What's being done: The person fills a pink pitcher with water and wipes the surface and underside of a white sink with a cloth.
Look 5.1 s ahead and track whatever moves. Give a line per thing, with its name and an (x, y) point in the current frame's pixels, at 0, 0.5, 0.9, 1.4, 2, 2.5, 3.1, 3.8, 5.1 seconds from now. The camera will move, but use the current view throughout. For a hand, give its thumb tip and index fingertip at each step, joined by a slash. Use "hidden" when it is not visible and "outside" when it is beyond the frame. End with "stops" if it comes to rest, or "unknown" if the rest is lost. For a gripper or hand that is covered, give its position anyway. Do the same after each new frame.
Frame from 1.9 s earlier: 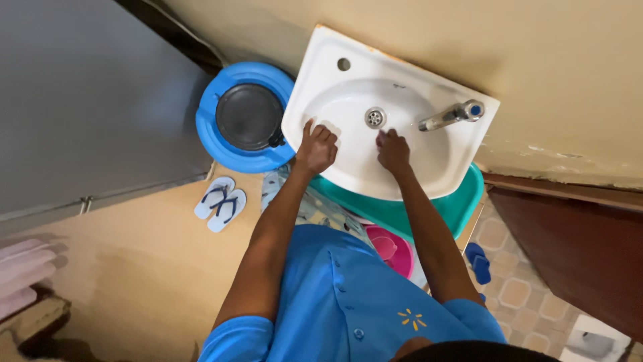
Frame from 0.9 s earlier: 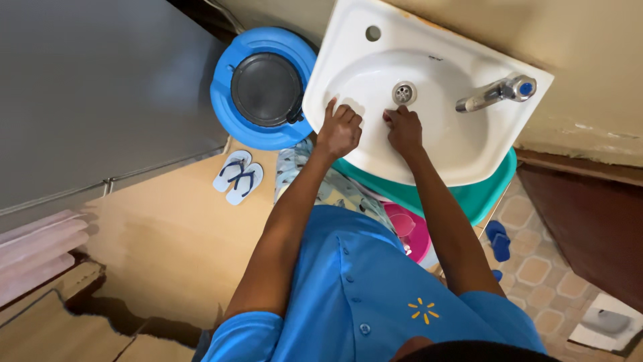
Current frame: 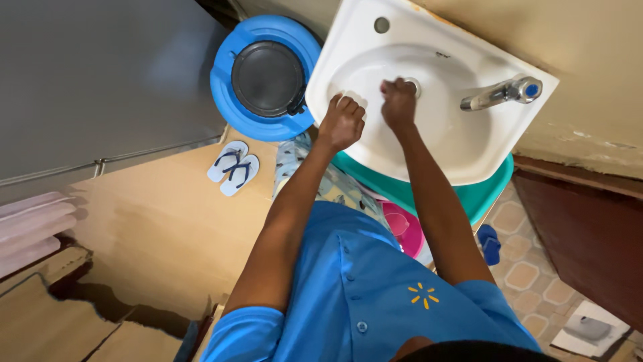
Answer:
dark red cloth: (386, 89) (436, 87) (416, 89) (407, 98) (388, 106) (368, 104) (371, 140) (390, 112) (370, 95)
left hand: (361, 120)/(361, 115) (359, 118)/(359, 113) (358, 117)/(358, 112) (360, 118)/(361, 113) (361, 119)/(360, 115) (359, 116)/(362, 101) stops
right hand: (386, 93)/(383, 88) (430, 90)/(430, 85) (419, 98)/(416, 90) (413, 106)/(409, 100) (389, 108)/(384, 104) (366, 105)/(363, 100) (378, 141)/(372, 136) (391, 115)/(386, 112) (375, 100)/(370, 93)

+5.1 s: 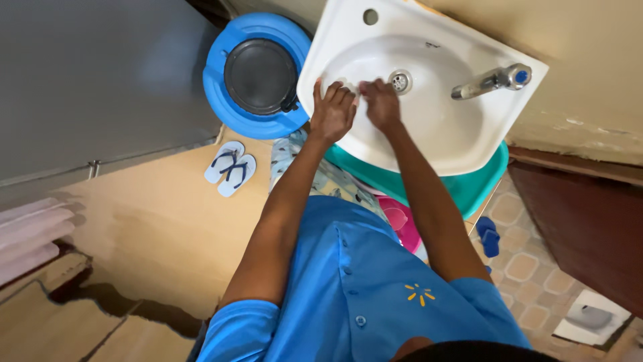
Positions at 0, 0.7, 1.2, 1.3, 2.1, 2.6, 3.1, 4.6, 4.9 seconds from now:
dark red cloth: (364, 90) (366, 127) (391, 129) (392, 127) (385, 143) (462, 150) (457, 166) (401, 175) (440, 174)
right hand: (369, 95)/(363, 88) (365, 133)/(360, 124) (391, 135)/(387, 126) (390, 130)/(388, 129) (386, 147)/(384, 144) (450, 150)/(465, 141) (444, 167)/(470, 162) (418, 165)/(413, 156) (468, 165)/(454, 152)

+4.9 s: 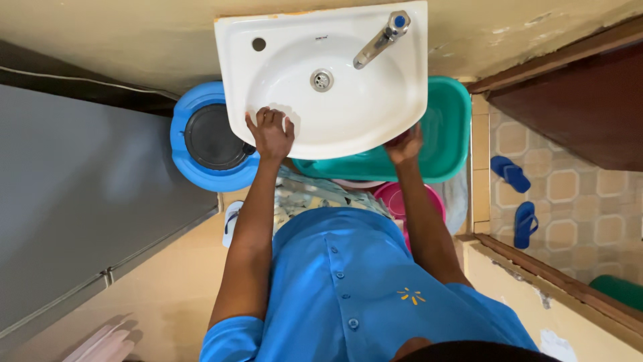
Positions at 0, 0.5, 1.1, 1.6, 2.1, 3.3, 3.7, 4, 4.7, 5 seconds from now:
dark red cloth: (399, 139) (418, 123) (412, 136) (397, 131) (384, 146) (325, 131) (292, 132) (253, 93) (366, 129) (372, 128)
left hand: (288, 119)/(283, 116) (288, 118)/(283, 115) (290, 118)/(285, 116) (298, 132)/(291, 137) (289, 137)/(280, 145) (270, 115)/(258, 115) (301, 121)/(270, 110) (306, 118)/(275, 105) (307, 116)/(279, 113) (301, 115)/(279, 117)
right hand: (419, 119)/(400, 114) (445, 98)/(414, 92) (421, 132)/(426, 117) (391, 131)/(411, 119) (376, 147)/(397, 142) (329, 134)/(321, 137) (293, 138)/(283, 136) (241, 105)/(229, 96) (370, 134)/(365, 131) (365, 131)/(378, 132)

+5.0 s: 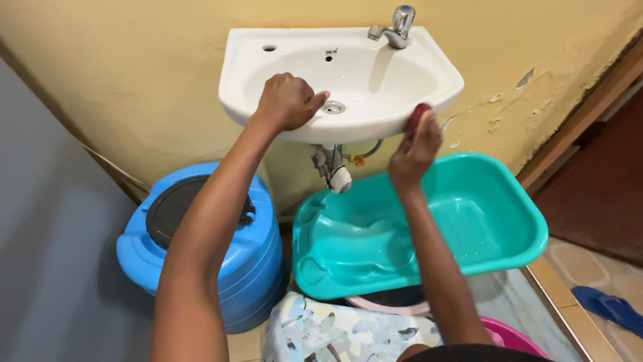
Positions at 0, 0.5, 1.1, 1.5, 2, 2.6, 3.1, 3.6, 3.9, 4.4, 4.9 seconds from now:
dark red cloth: (418, 119) (413, 128) (379, 150) (346, 157) (332, 158) (403, 148) (437, 126) (417, 111) (403, 108) (372, 119) (327, 115)
left hand: (326, 94)/(300, 111) (327, 97)/(304, 111) (328, 99)/(307, 114) (330, 98)/(310, 113) (332, 101)/(311, 115) (330, 101)/(307, 118) (328, 99)/(307, 114) (327, 100)/(307, 113) (322, 98)/(301, 113) (317, 80)/(302, 99) (311, 73)/(306, 95)
right hand: (410, 136)/(428, 113) (398, 137)/(417, 124) (379, 145)/(389, 136) (362, 147)/(356, 139) (347, 152)/(343, 149) (407, 143)/(411, 131) (439, 131)/(454, 113) (420, 126)/(418, 103) (406, 123)/(402, 104) (377, 127)/(359, 118) (334, 126)/(324, 116)

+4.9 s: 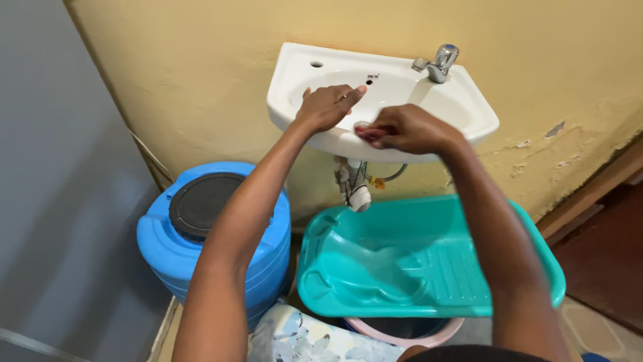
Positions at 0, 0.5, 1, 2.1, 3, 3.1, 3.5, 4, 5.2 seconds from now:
dark red cloth: (372, 132) (353, 128) (397, 138) (479, 102) (494, 113) (494, 118) (472, 127) (457, 131) (356, 123)
left hand: (363, 90)/(350, 109) (366, 89)/(354, 110) (366, 92)/(357, 110) (366, 117)/(348, 117) (366, 115)/(348, 117) (367, 117)/(348, 117) (367, 117)/(349, 118) (369, 115)/(350, 114) (350, 47)/(344, 55)
right hand: (377, 142)/(368, 132) (356, 143)/(356, 131) (402, 152)/(404, 137) (481, 113)/(481, 105) (493, 119)/(505, 112) (498, 123)/(505, 117) (481, 129)/(471, 127) (468, 136)/(461, 131) (364, 128)/(357, 127)

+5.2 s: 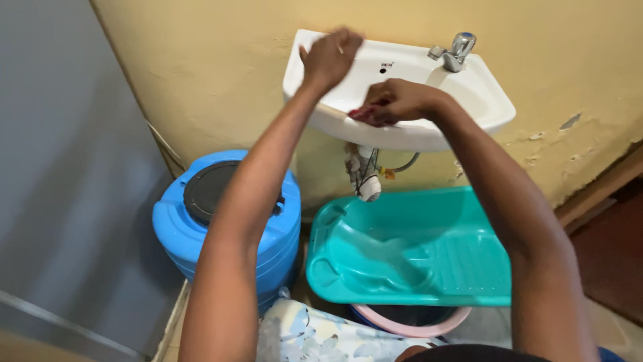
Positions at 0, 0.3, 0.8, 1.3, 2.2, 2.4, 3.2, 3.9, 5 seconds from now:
dark red cloth: (366, 114) (297, 76) (308, 81) (363, 98) (487, 135) (452, 138) (479, 129) (490, 88) (441, 128)
left hand: (362, 35)/(356, 44) outside/(287, 20) outside/(273, 23) (301, 2)/(296, 24) (366, 70)/(362, 72) (357, 68)/(357, 71) (362, 77)/(352, 81) (364, 74)/(350, 78) (366, 69)/(354, 77)
right hand: (374, 119)/(366, 118) (303, 84)/(296, 81) (313, 89)/(312, 81) (268, 82)/(268, 77) (484, 144)/(479, 133) (452, 147)/(443, 136) (490, 139)/(482, 130) (489, 94)/(503, 79) (447, 134)/(444, 131)

